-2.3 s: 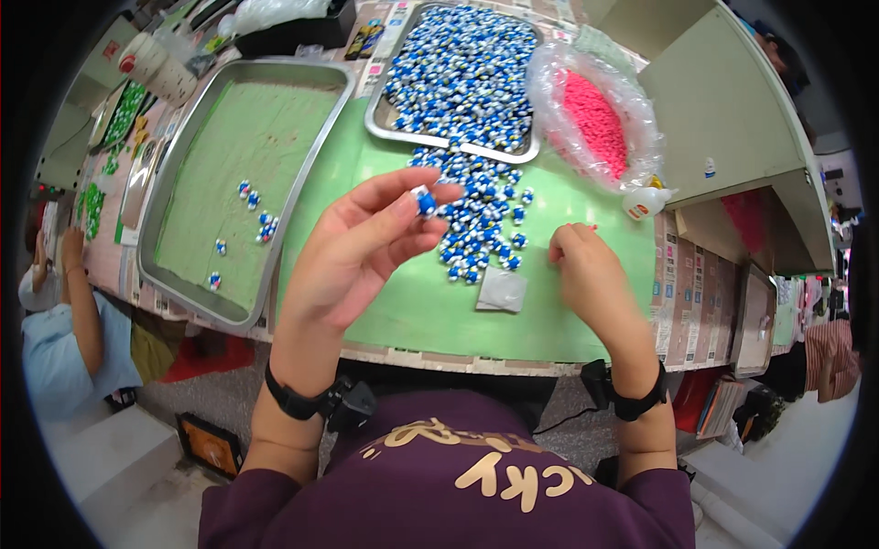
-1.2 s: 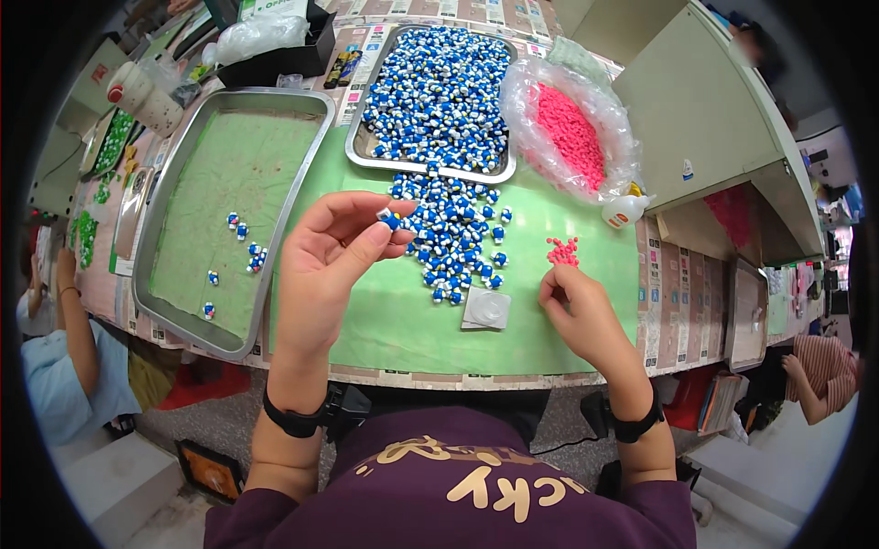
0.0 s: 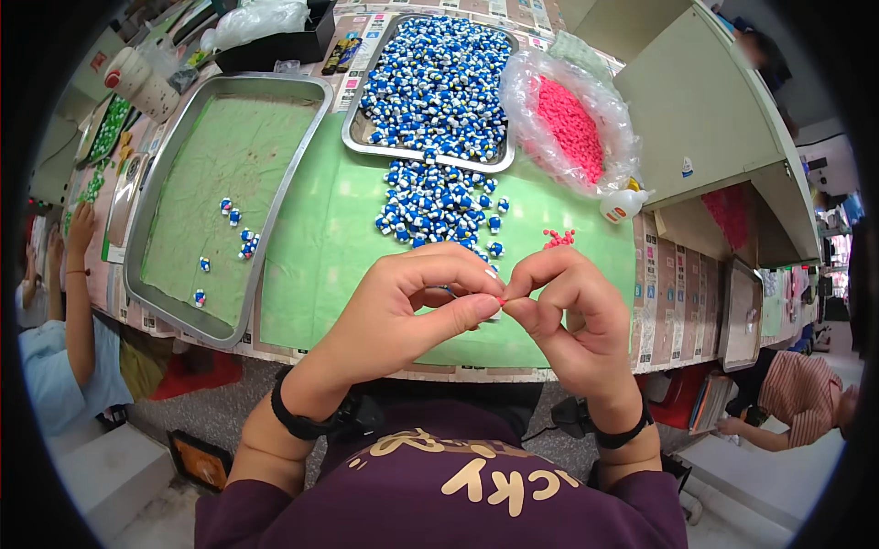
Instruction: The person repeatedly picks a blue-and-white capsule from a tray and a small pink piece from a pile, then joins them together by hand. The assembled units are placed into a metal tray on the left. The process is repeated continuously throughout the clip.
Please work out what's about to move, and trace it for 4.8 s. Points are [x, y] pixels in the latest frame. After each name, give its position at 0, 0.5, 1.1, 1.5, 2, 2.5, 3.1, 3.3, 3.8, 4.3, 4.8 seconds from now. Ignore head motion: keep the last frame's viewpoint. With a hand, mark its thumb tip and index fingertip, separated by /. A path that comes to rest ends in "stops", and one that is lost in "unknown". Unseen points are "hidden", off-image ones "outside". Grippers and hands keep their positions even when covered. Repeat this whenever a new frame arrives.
blue-and-white capsule: [492, 276] [451, 255] [404, 231] [405, 236] [458, 257] [451, 257] [466, 251] [466, 250] [473, 267] [222, 209] [241, 241]
small pink piece: [501, 301] hidden hidden hidden [493, 277] [502, 273] [471, 261] [470, 260] hidden hidden hidden
left hand: [488, 308]/[499, 297] [483, 294]/[491, 291] [409, 245]/[412, 203] [406, 252]/[410, 211] [457, 277]/[455, 221] [455, 268]/[458, 225] [442, 256]/[461, 231] [444, 258]/[459, 231] [463, 284]/[462, 262] [220, 216]/[217, 206] [362, 265]/[350, 246]
right hand: [513, 305]/[543, 319] [512, 296]/[527, 300] [530, 296]/[532, 296] [523, 293]/[519, 293] [506, 279]/[551, 288] [509, 269]/[550, 290] [490, 273]/[511, 281] [489, 269]/[508, 279] [477, 282]/[507, 282] [578, 244]/[603, 244] [584, 270]/[591, 266]

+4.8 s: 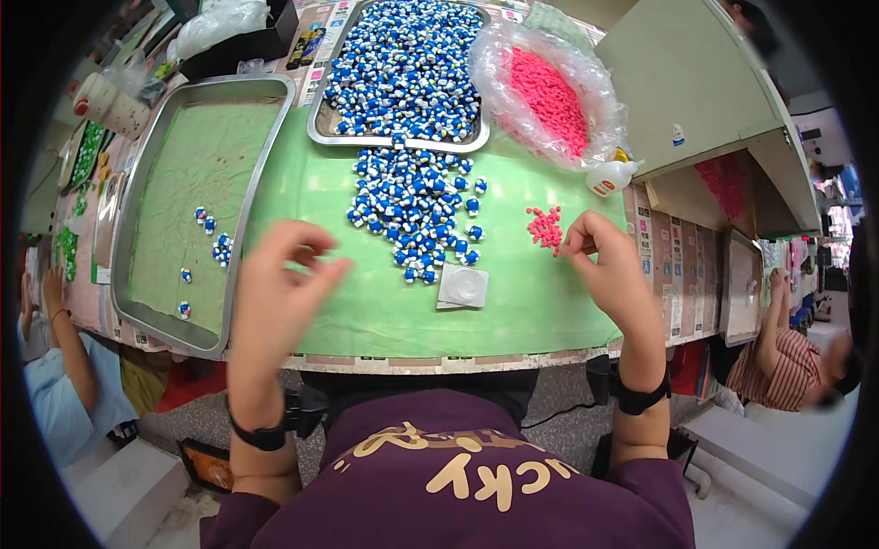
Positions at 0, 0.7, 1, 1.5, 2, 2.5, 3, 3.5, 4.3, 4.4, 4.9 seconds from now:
blue-and-white capsule: [411, 274] [392, 276] [392, 287] [423, 291] [416, 296] [401, 263] [380, 245] [367, 231] [405, 255] [433, 256] [449, 255]
small pink piece: hidden hidden [531, 257] hidden hidden hidden hidden [489, 291] [477, 289] [474, 289] [458, 260]
left hand: [333, 264]/[319, 245] [397, 282]/[395, 272] [380, 269]/[384, 260] [425, 311]/[422, 284] [422, 307]/[417, 290] [392, 279]/[394, 256] [378, 263]/[379, 229] [368, 245]/[375, 215] [406, 268]/[411, 236] [431, 272]/[432, 233] [445, 278]/[441, 238]
right hand: [571, 248]/[578, 243] [553, 258]/[558, 252] [546, 260]/[553, 248] [548, 263]/[548, 257] [530, 266]/[532, 260] [538, 272]/[537, 270] [546, 272]/[544, 269] [516, 292]/[517, 287] [503, 287]/[506, 290] [491, 287]/[516, 290] [469, 263]/[507, 276]

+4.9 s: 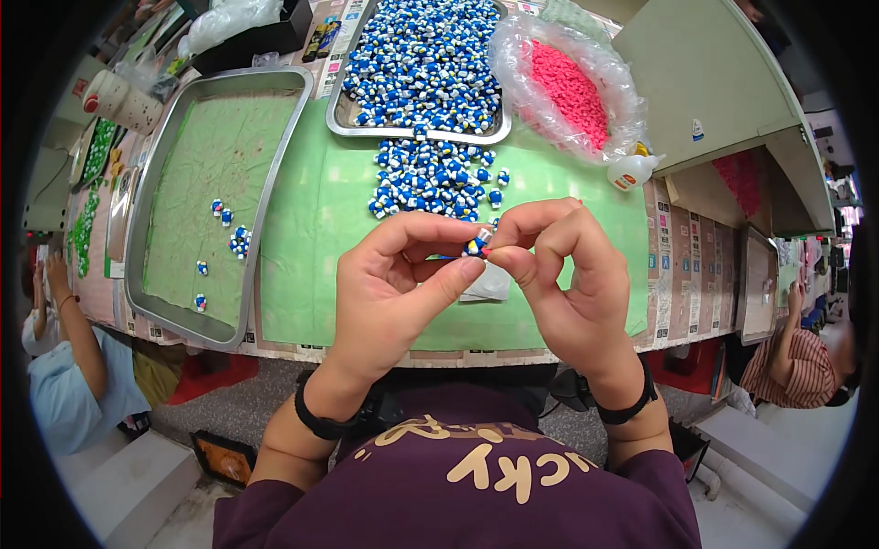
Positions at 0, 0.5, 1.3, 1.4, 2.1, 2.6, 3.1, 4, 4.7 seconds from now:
blue-and-white capsule: [477, 246] [483, 250] hidden hidden [233, 269] stops
blue-and-white capsule: hidden hidden hidden hidden [394, 251] [387, 261] [391, 256] [418, 257] hidden
left hand: [473, 269]/[470, 228] [467, 276]/[476, 250] [247, 238]/[234, 223] [267, 237]/[255, 221] [396, 255]/[396, 240] [379, 256]/[383, 241] [393, 267]/[395, 241] [416, 259]/[419, 236] [474, 281]/[489, 272]
right hand: [497, 254]/[535, 267] [486, 263]/[528, 252] [576, 240]/[582, 236] [576, 241]/[582, 237] [581, 249]/[582, 244] [566, 247]/[569, 243] [565, 246]/[569, 240] [543, 258]/[541, 253] [515, 287]/[524, 291]

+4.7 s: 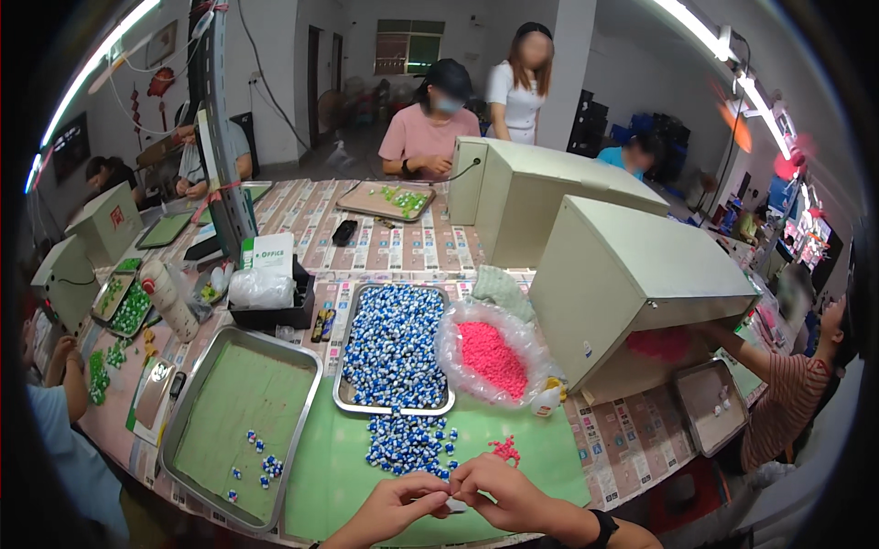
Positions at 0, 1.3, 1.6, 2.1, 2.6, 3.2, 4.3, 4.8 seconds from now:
blue-and-white capsule: hidden [428, 488] [411, 485] [388, 481] [414, 478] [431, 472] [314, 460] hidden
small pink piece: hidden [475, 481] [466, 488] [459, 490] [451, 493] [433, 478] hidden hidden
left hand: [439, 496]/[449, 490] [432, 502]/[439, 481] [413, 493]/[415, 471] [393, 491]/[392, 468] [410, 486]/[415, 466] [421, 480]/[431, 462] [314, 468]/[314, 455] [317, 471]/[312, 462]
right hand: [466, 496]/[468, 496] [485, 483]/[494, 481] [483, 483]/[478, 478] [477, 488]/[472, 485] [465, 490]/[473, 486] [446, 480]/[454, 482] [530, 447]/[540, 443] [523, 463]/[524, 460]

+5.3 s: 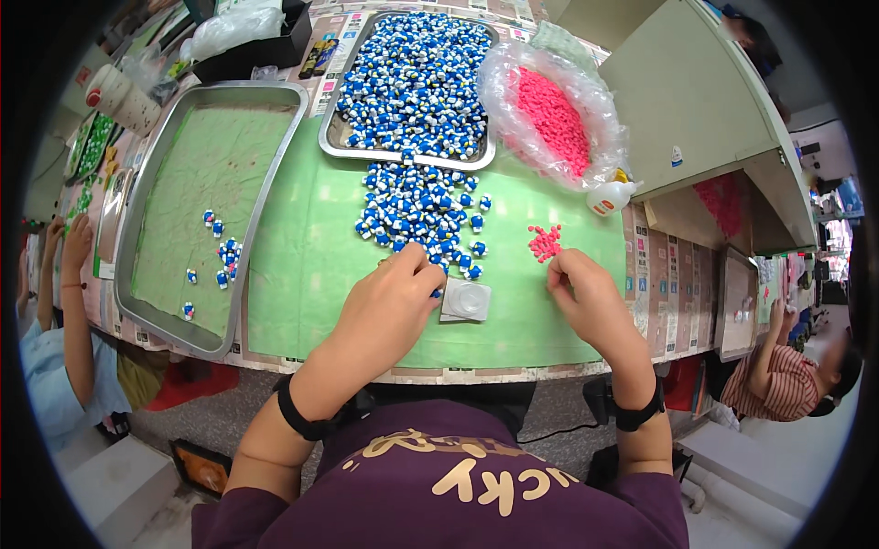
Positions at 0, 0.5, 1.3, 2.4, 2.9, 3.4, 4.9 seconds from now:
blue-and-white capsule: [435, 291] [447, 292] [475, 293] [397, 263] [406, 271] [433, 280] [459, 285]
small pink piece: hidden [510, 311] [478, 310] hidden hidden [486, 305] hidden
left hand: [430, 301]/[433, 286] [451, 312]/[463, 299] [467, 317]/[476, 308] [394, 272]/[412, 240] [406, 289]/[407, 252] [437, 302]/[425, 266] [445, 303]/[455, 278]
right hand: [558, 283]/[561, 277] [525, 315]/[532, 300] [491, 314]/[508, 302] [506, 303]/[507, 297] [501, 293]/[498, 293] [498, 309]/[527, 298] [469, 301]/[500, 293]

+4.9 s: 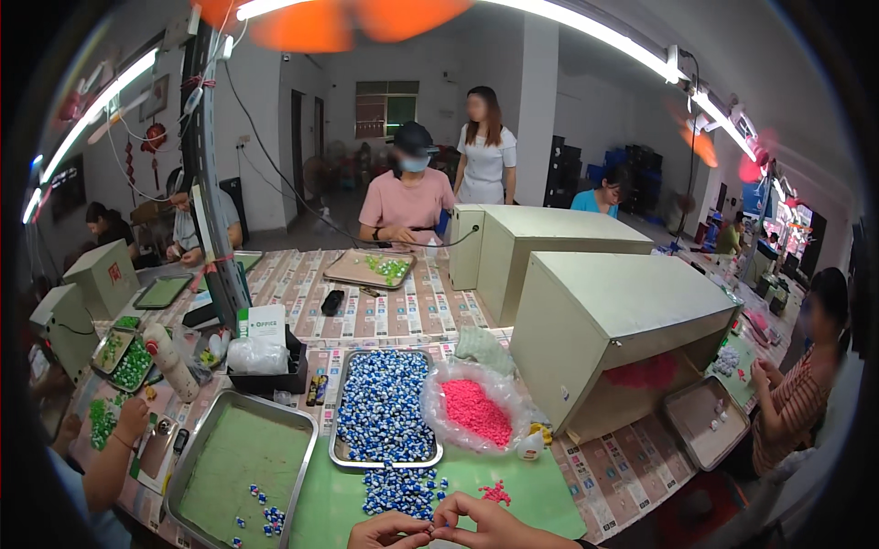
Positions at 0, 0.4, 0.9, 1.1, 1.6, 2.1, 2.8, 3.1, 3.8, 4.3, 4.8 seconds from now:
blue-and-white capsule: [430, 527] [364, 515] [259, 504] [258, 511] hidden hidden hidden hidden hidden hidden hidden
left hand: [424, 538]/[427, 524] [362, 517]/[358, 508] [264, 512]/[257, 496] [262, 514]/[256, 499] [294, 501]/[286, 490] [377, 510]/[374, 499] [409, 518]/[403, 503] [405, 519]/[398, 508] [406, 523]/[401, 512] [405, 525]/[402, 518] [408, 530]/[401, 521]
right hand: [434, 532]/[452, 524] [457, 514]/[470, 507] [487, 490]/[497, 483] [490, 488]/[502, 481] [493, 480]/[500, 476] [498, 484]/[503, 481] [508, 506]/[515, 501] [506, 506]/[513, 500] [504, 503]/[501, 499] [507, 500]/[504, 498] [511, 499]/[512, 495]

